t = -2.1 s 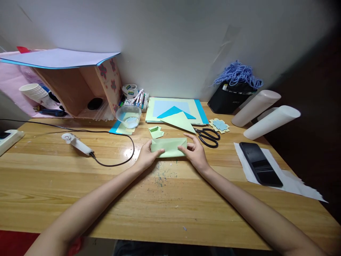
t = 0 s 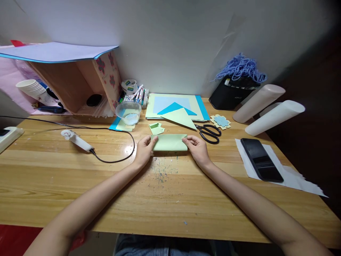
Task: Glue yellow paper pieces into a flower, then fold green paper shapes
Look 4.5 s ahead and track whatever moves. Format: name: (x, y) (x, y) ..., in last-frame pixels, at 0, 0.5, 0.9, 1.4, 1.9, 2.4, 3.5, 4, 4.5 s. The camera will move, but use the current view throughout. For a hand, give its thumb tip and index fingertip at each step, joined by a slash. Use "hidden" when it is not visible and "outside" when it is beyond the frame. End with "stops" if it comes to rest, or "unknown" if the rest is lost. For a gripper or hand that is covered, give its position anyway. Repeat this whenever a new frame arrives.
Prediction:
light green square paper sheet: (170, 143) (170, 143) (171, 143) (171, 143) (171, 151) (170, 151) (172, 143) stops
left hand: (158, 138)/(155, 145) (159, 139)/(154, 147) (159, 139)/(153, 148) (159, 139)/(155, 147) (166, 149)/(163, 153) (166, 148)/(160, 155) (164, 143)/(161, 151) (165, 145)/(164, 152) (166, 145)/(165, 152)
right hand: (184, 140)/(184, 142) (184, 140)/(184, 141) (185, 139)/(185, 140) (185, 139)/(185, 140) (182, 141)/(183, 143) (181, 141)/(182, 145) (174, 144)/(174, 145) (175, 144)/(174, 142) (177, 142)/(177, 141)

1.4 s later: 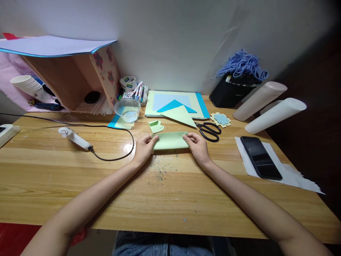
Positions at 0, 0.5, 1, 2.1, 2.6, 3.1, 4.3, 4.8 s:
light green square paper sheet: (170, 141) (170, 149) (170, 150) (171, 141) (173, 143) (172, 143) (169, 151) (167, 149)
left hand: (159, 137)/(155, 145) (165, 147)/(162, 151) (165, 146)/(159, 153) (164, 141)/(160, 149) (165, 143)/(164, 150) (166, 143)/(164, 150) (167, 143)/(169, 147) (166, 142)/(167, 148)
right hand: (185, 137)/(184, 138) (181, 139)/(183, 141) (181, 139)/(182, 143) (174, 142)/(174, 143) (175, 142)/(173, 140) (177, 140)/(177, 139) (177, 138)/(181, 144) (174, 143)/(175, 147)

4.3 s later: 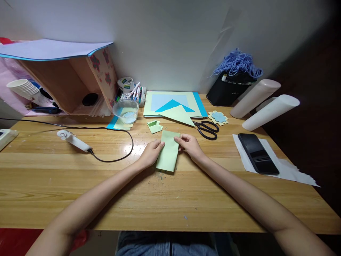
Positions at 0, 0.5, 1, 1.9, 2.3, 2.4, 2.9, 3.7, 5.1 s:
light green square paper sheet: (168, 151) (167, 149) (171, 139) (168, 151) (164, 154) (164, 154) (164, 153) (163, 154) (167, 145)
left hand: (166, 143)/(168, 147) (164, 141)/(166, 147) (170, 144)/(167, 149) (167, 140)/(166, 143) (164, 140)/(163, 146) (164, 139)/(163, 146) (162, 139)/(161, 147) (162, 138)/(158, 148) (166, 142)/(165, 148)

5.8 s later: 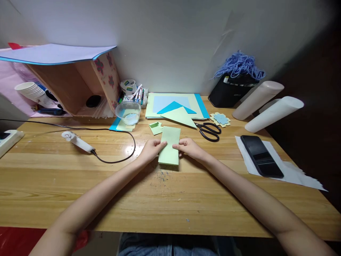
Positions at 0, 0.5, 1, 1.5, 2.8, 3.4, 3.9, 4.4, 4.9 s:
light green square paper sheet: (169, 146) (170, 142) (169, 140) (170, 141) (171, 149) (170, 146) (171, 148) (170, 148) (169, 156)
left hand: (169, 143)/(168, 149) (169, 143)/(167, 150) (168, 142)/(166, 149) (169, 144)/(165, 148) (169, 153)/(164, 154) (167, 147)/(163, 148) (168, 148)/(164, 148) (167, 149)/(163, 149) (170, 153)/(165, 155)
right hand: (172, 147)/(174, 151) (172, 146)/(175, 153) (171, 149)/(177, 161) (171, 152)/(172, 154) (177, 141)/(176, 141) (180, 137)/(179, 137) (180, 137)/(181, 137) (181, 136)/(181, 136) (178, 139)/(179, 140)

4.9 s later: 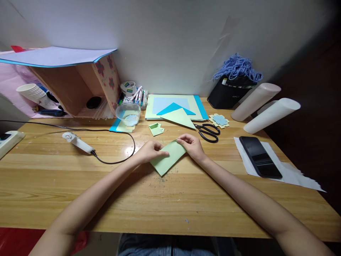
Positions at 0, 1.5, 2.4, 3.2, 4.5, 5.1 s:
light green square paper sheet: (168, 157) (169, 150) (167, 158) (167, 163) (167, 152) (165, 152)
left hand: (169, 154)/(165, 156) (167, 147)/(163, 145) (169, 154)/(167, 154) (170, 151)/(165, 158) (164, 143)/(161, 150) (163, 143)/(161, 149)
right hand: (177, 140)/(178, 141) (181, 138)/(181, 139) (177, 141)/(178, 143) (175, 144)/(176, 145) (173, 143)/(174, 149) (175, 143)/(173, 146)

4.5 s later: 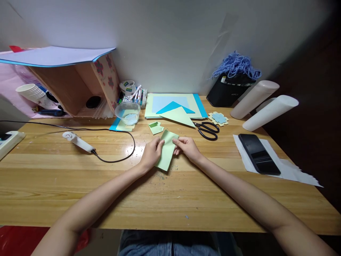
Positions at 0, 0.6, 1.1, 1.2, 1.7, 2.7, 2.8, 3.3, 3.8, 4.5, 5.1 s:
light green square paper sheet: (166, 150) (165, 150) (164, 150) (164, 150) (164, 150) (166, 158) (167, 157) (169, 143) (168, 144) (171, 136) (171, 135)
left hand: (163, 142)/(161, 149) (162, 141)/(161, 148) (163, 142)/(159, 149) (163, 141)/(159, 149) (163, 142)/(157, 150) (169, 149)/(163, 156) (169, 150)/(162, 156) (164, 143)/(162, 140) (172, 150)/(172, 155) (163, 140)/(166, 148) (160, 140)/(170, 142)
right hand: (173, 141)/(174, 147) (175, 141)/(173, 144) (172, 150)/(172, 152) (172, 148)/(173, 150) (178, 137)/(179, 140) (174, 142)/(176, 143) (174, 141)/(176, 143) (181, 135)/(182, 139) (180, 139)/(181, 141) (178, 139)/(181, 139) (183, 140)/(175, 134)

